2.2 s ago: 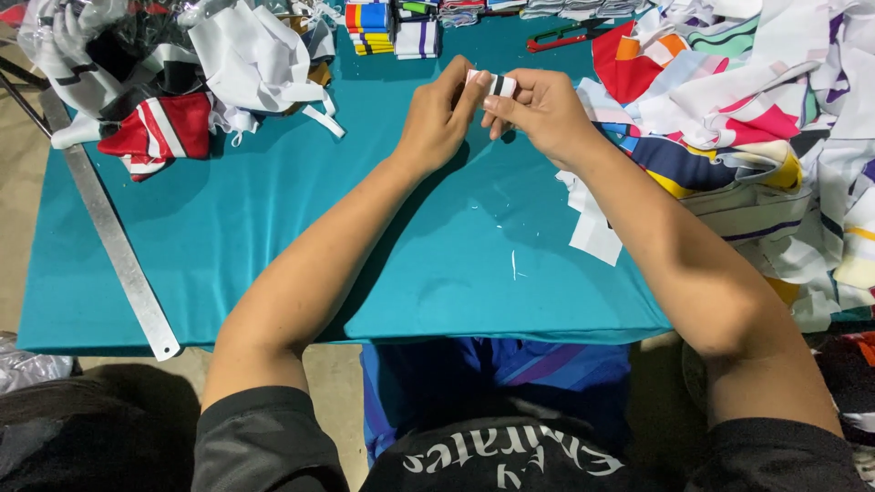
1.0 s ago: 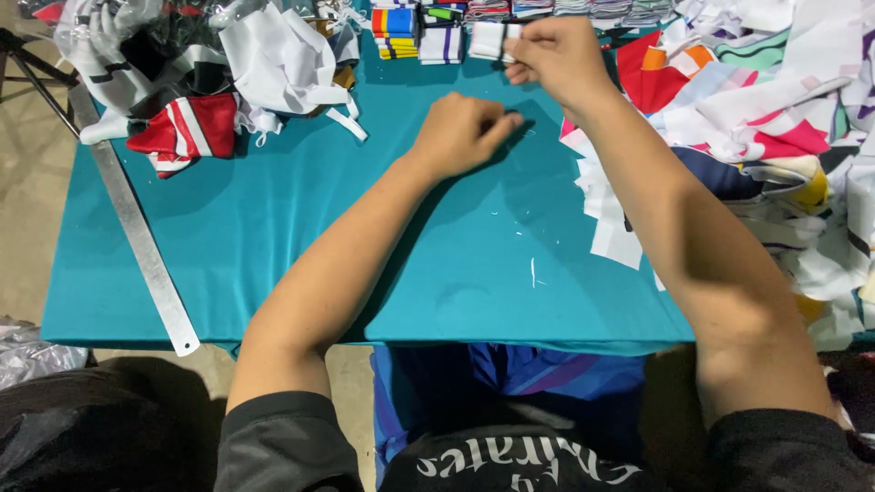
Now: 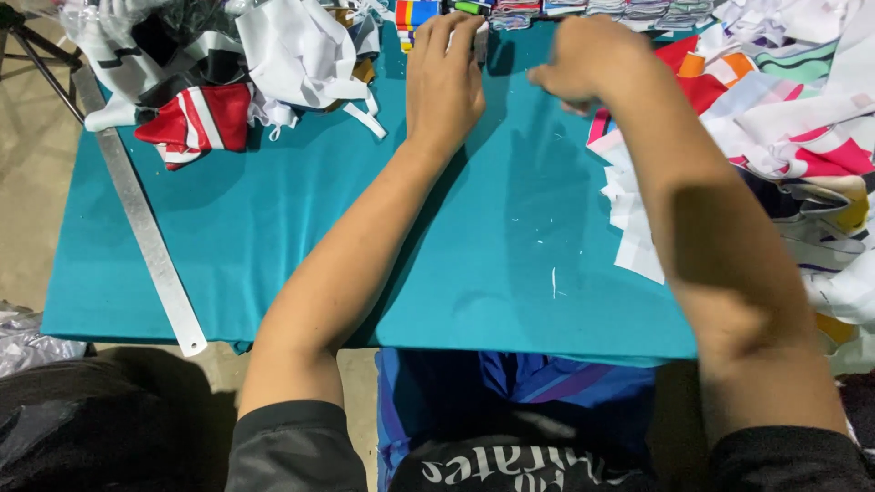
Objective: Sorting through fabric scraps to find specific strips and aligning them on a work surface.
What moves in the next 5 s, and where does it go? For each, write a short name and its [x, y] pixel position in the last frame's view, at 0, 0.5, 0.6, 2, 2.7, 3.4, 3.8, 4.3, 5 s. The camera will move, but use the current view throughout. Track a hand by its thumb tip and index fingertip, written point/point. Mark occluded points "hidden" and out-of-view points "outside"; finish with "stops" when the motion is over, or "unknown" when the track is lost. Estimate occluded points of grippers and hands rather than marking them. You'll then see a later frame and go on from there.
folded white strip with black stripe: [480, 40] [466, 25] stops
yellow, purple and white fabric strip: hidden hidden hidden hidden [675, 268] [505, 169] [572, 112] [548, 158] [519, 135]
left hand: [469, 54]/[480, 21] [474, 73]/[480, 58] [475, 76]/[484, 55] [772, 372]/[790, 372] [635, 219]/[613, 232] [541, 127]/[539, 146] [515, 137]/[519, 139] [502, 113]/[477, 151] [505, 131]/[532, 97]
right hand: [527, 69]/[574, 111] [583, 99]/[580, 99] [587, 101]/[578, 98] [776, 38]/[761, 39] [726, 62]/[718, 73] [559, 165]/[557, 93] [666, 46]/[645, 35] [642, 67]/[633, 76] [549, 112]/[540, 99]

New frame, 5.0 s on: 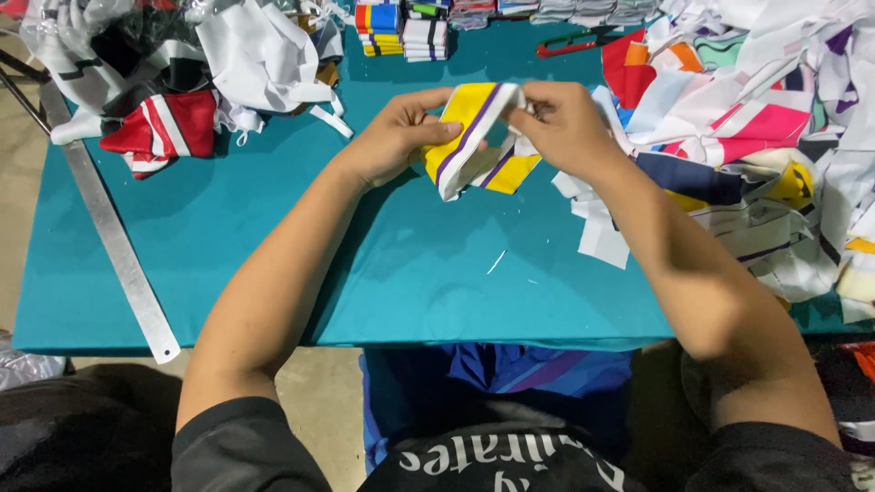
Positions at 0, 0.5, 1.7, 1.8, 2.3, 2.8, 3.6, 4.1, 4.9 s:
yellow, purple and white fabric strip: [476, 134] [481, 149] [499, 147] [503, 148] [496, 149] [494, 151] [501, 150] [497, 151] [474, 139]
red thread snips: [570, 44] [570, 44] [570, 44] [570, 44] [571, 59] [572, 75] [543, 73] [541, 97] [510, 141]
left hand: [459, 131]/[484, 98] [478, 137]/[508, 133] [456, 97]/[479, 90] [456, 94]/[477, 80] [473, 132]/[438, 134] [456, 119]/[474, 111] [469, 124]/[500, 132] [485, 122]/[503, 116] [466, 103]/[480, 89]
right hand: [502, 112]/[494, 99] [511, 97]/[522, 51] [564, 146]/[537, 144] [577, 123]/[556, 120] [550, 72]/[578, 88] [584, 81]/[606, 103] [553, 65]/[541, 75] [550, 106]/[531, 77] [513, 115]/[485, 125]

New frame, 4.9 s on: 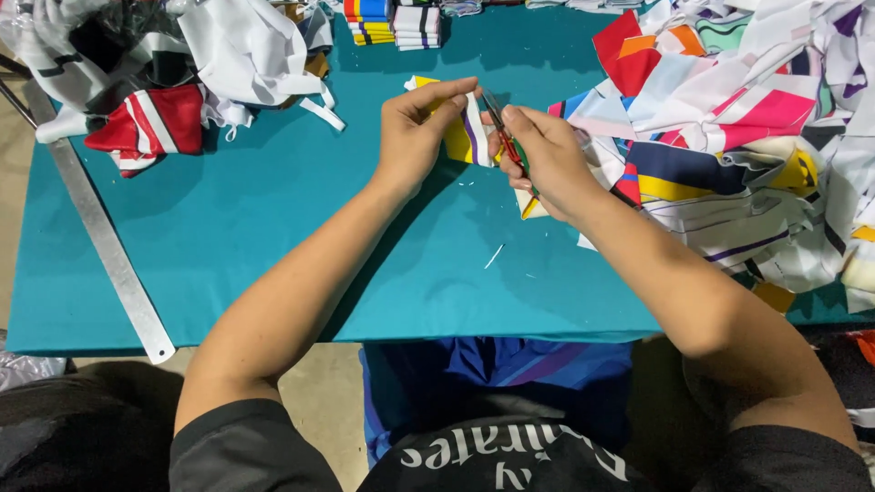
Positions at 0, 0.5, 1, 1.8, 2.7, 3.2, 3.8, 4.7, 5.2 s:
yellow, purple and white fabric strip: [469, 134] [485, 145] [471, 131] stops
red thread snips: [506, 135] [523, 116] [518, 120] [487, 115] [486, 110] stops
left hand: [461, 98]/[474, 83] [466, 137]/[490, 142] [459, 98]/[464, 83] [466, 98]/[467, 77] [473, 107]/[471, 85] [475, 109]/[474, 84] [479, 111]/[475, 85] [473, 103]/[477, 86] [483, 114]/[479, 79]
right hand: [508, 109]/[480, 119] [523, 99]/[502, 95] [517, 99]/[502, 97] [489, 120]/[484, 106] [489, 122]/[485, 106] [490, 121]/[484, 107] [492, 120]/[486, 111] [497, 115]/[489, 116] [493, 121]/[490, 107]

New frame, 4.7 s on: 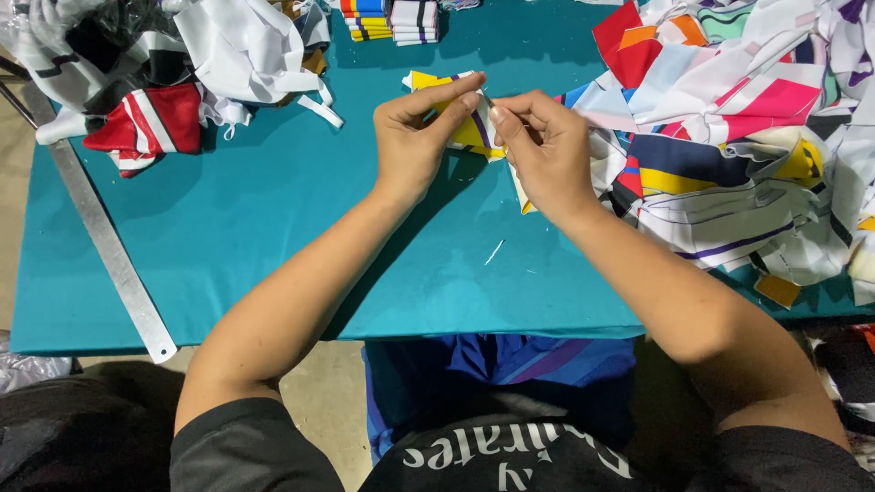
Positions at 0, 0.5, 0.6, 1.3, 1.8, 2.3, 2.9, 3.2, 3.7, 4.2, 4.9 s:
left hand: [472, 100]/[476, 83] [482, 110]/[477, 76] [483, 110]/[479, 77] [482, 111]/[475, 76] [484, 115]/[480, 80] [487, 115]/[480, 78] [486, 114]/[479, 73] [491, 122]/[482, 74] [492, 121]/[483, 72] [496, 123]/[487, 74] [476, 104]/[478, 73]
right hand: [496, 112]/[488, 113] [492, 117]/[489, 104] [493, 117]/[489, 104] [494, 117]/[489, 103] [497, 114]/[494, 102] [499, 113]/[492, 106] [496, 113]/[494, 100] [499, 112]/[497, 101] [501, 112]/[497, 104] [499, 112]/[498, 96] [495, 114]/[492, 102]

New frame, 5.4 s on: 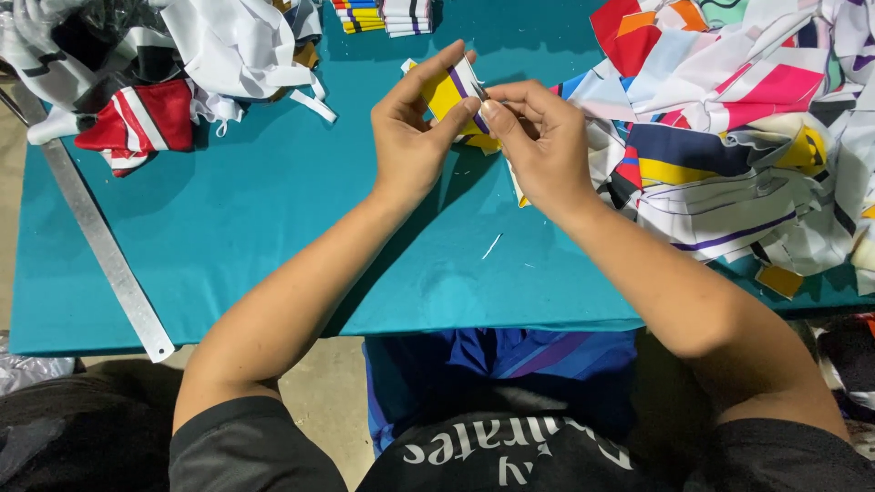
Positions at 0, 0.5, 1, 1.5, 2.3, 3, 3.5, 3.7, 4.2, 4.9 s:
left hand: [475, 104]/[459, 53] [482, 112]/[467, 58] [484, 113]/[469, 58] [488, 112]/[475, 59] [489, 114]/[474, 60] [492, 119]/[477, 63] [494, 122]/[480, 64] [491, 118]/[477, 60] [469, 97]/[464, 56] [476, 109]/[466, 55]

